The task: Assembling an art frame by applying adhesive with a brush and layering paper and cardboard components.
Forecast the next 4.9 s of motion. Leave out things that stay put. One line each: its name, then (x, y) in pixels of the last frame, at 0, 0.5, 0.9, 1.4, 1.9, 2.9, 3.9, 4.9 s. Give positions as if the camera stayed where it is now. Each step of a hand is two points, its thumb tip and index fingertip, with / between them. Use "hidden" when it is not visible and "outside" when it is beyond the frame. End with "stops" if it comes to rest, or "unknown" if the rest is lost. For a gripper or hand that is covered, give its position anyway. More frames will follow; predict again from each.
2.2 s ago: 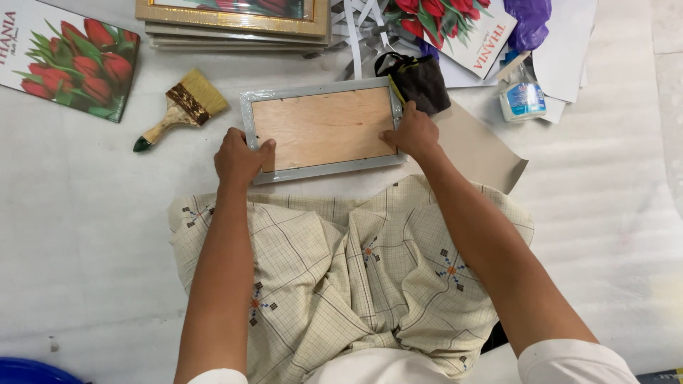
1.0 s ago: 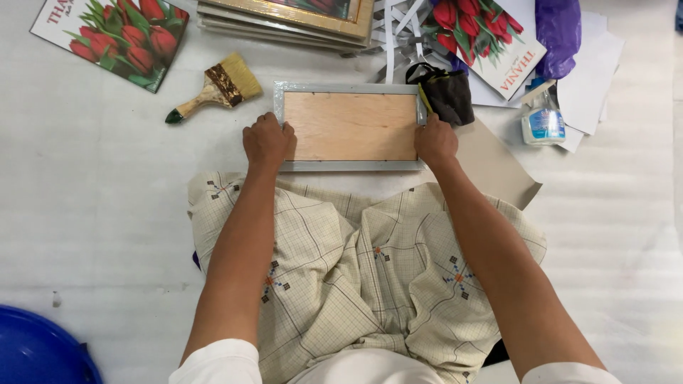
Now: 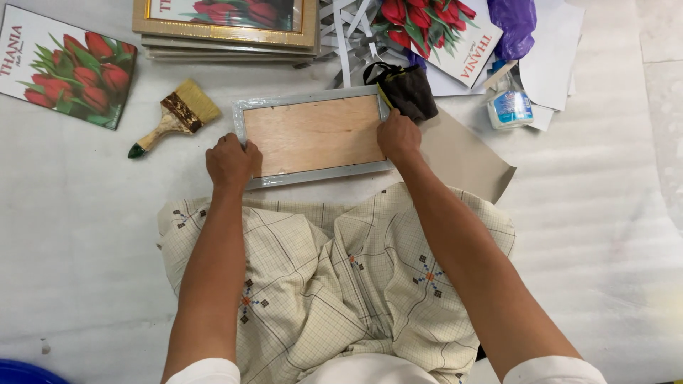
left hand: (249, 142)/(238, 148) (248, 139)/(236, 145) (250, 139)/(234, 141) (250, 141)/(225, 128) (244, 141)/(221, 131) (271, 157)/(250, 140) (250, 154)/(232, 150) (250, 149)/(233, 145)
right hand: (386, 122)/(396, 120) (385, 122)/(394, 120) (382, 125)/(394, 121) (378, 130)/(395, 119) (389, 130)/(409, 107) (402, 144)/(408, 132) (391, 149)/(403, 133) (380, 146)/(395, 134)

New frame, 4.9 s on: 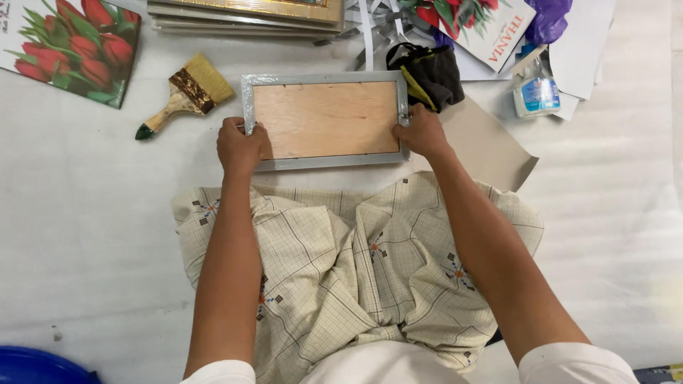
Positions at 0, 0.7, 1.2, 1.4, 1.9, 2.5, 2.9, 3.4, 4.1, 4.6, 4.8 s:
bunch of red tulip prints: (68, 45) (68, 45) (68, 45) (68, 45) (70, 39) outside (169, 9) (298, 24) stops
left hand: (259, 127)/(241, 123) (261, 130)/(240, 123) (260, 130)/(241, 127) (251, 128)/(230, 123) (148, 87)/(107, 72) (48, 29)/(32, 16) outside (277, 128)/(250, 107) (250, 114)/(238, 119) (250, 111)/(241, 114) (274, 119)/(248, 104)
right hand: (395, 129)/(410, 116) (409, 114)/(434, 90) (390, 128)/(405, 120) (390, 132)/(405, 123) (389, 139)/(407, 125) (392, 138)/(407, 128) (392, 129)/(408, 120) (391, 126)/(405, 119) (396, 108)/(406, 108) (398, 105)/(408, 105) (391, 115)/(411, 104)

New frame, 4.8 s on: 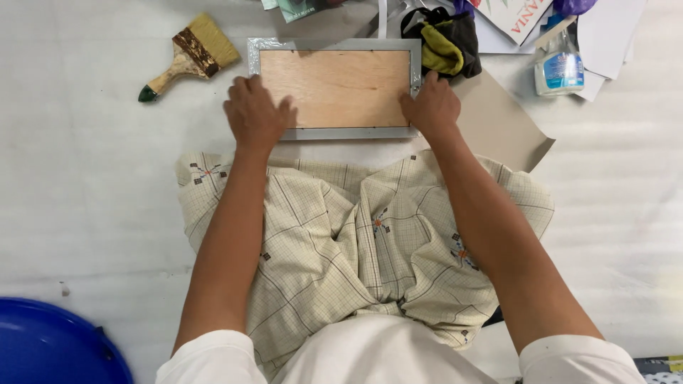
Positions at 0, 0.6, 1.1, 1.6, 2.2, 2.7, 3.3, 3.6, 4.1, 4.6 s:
silver picture frame: (334, 90) (335, 95) (335, 103) (338, 104) (332, 104) (331, 104) (335, 107) (328, 105) (333, 109) (334, 108)
plywood backing board: (335, 89) (335, 89) (335, 89) (335, 89) (335, 89) (335, 89) (335, 89) (335, 89) (335, 89) (336, 109)
left hand: (285, 98)/(258, 81) (305, 143)/(300, 127) (306, 152)/(302, 134) (286, 77)/(282, 52) (294, 66)/(285, 54) (292, 63)/(280, 57) (274, 115)/(261, 111) (266, 116)/(247, 111) stops
right hand: (407, 98)/(428, 87) (372, 141)/(376, 126) (374, 149)/(377, 131) (381, 73)/(394, 51) (369, 68)/(379, 53) (369, 65)/(377, 54) (430, 97)/(418, 88) (414, 106)/(408, 101) (405, 113)/(406, 115) (409, 122)/(407, 128)

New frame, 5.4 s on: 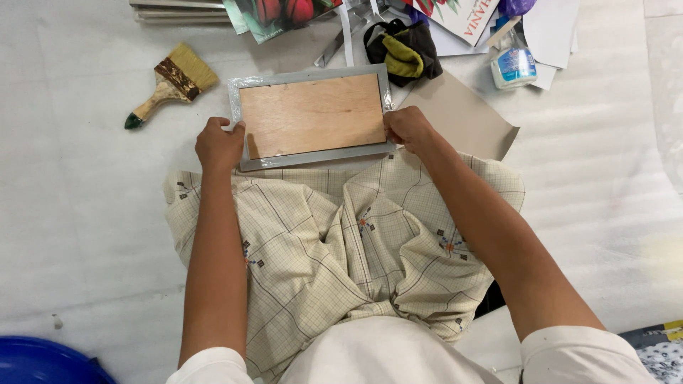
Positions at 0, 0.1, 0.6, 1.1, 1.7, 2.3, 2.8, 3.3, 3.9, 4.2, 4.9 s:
plywood backing board: (313, 115) (314, 116) (337, 73) (438, 39) (425, 49) stops
white paper sheet: hidden hidden (323, 121) (323, 121) (323, 121) (323, 121) (323, 121) (334, 117) (430, 5) (409, 10) outside
clear plastic film: hidden hidden hidden (333, 110) (356, 111) (471, 114) stops
left hand: (241, 127)/(229, 127) (240, 128)/(228, 128) (233, 128)/(227, 127) (283, 131)/(256, 130) (358, 95)/(353, 107) (333, 119)/(310, 105) (300, 140)/(253, 136) (284, 130)/(274, 139) outside outside (171, 122)/(144, 100)
right hand: (384, 123)/(385, 127) (384, 120)/(385, 126) (422, 73)/(418, 65) (482, 73)/(488, 63) (424, 48)/(411, 63) (499, 73)/(530, 44) (417, 75)/(422, 68) (417, 76)/(421, 69) (488, 31)/(440, 35) (454, 61)/(467, 40) (499, 53)/(514, 38)

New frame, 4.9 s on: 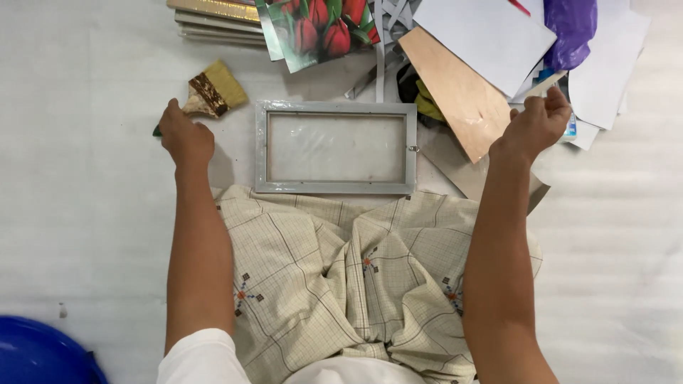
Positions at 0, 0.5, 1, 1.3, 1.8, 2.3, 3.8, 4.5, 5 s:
wide paintbrush: (203, 98) (207, 103) (209, 98) (226, 104) (345, 170) (437, 131) (400, 142) (421, 136) (407, 138)
left hand: (197, 127)/(175, 103) (204, 130)/(182, 112) (215, 127)/(204, 128) (243, 119)/(262, 125) (356, 190)/(355, 211) (244, 125)/(230, 124) (263, 123)/(245, 126) (265, 126)/(245, 128) (282, 147)/(275, 158)
right hand: (533, 102)/(551, 88) (515, 96)/(523, 88) (521, 95)/(521, 86) (463, 102)/(488, 81) (353, 169)/(345, 132) (435, 111)/(434, 106) (401, 145)/(412, 128) (419, 137)/(430, 129) (411, 129)/(417, 118)

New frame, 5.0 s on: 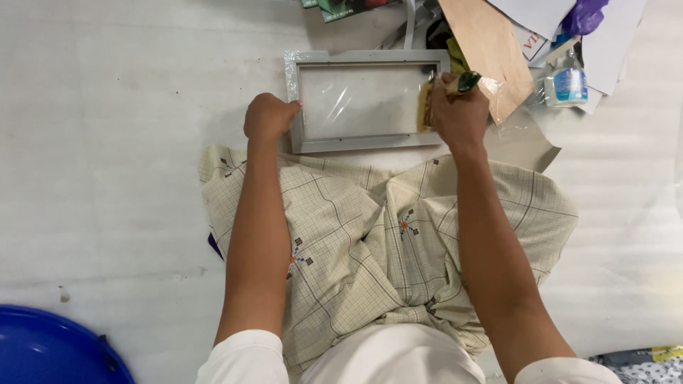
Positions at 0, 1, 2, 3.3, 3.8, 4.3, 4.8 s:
silver picture frame: (368, 101) (366, 98) (369, 94) (352, 103) (360, 105) (357, 106) (353, 106)
wide paintbrush: (446, 94) (380, 104) (406, 91) (430, 130) (411, 107) (318, 113) (391, 77)
left hand: (293, 106)/(285, 119) (286, 111)/(286, 116) (295, 110)/(288, 110) (267, 117)/(262, 120) (273, 104)/(273, 104) (276, 106)/(275, 105) (287, 107)/(268, 104)
right hand: (438, 88)/(443, 77) (365, 107)/(367, 85) (411, 84)/(404, 67) (430, 102)/(418, 114) (407, 106)/(415, 90) (312, 102)/(310, 97) (387, 74)/(388, 69)

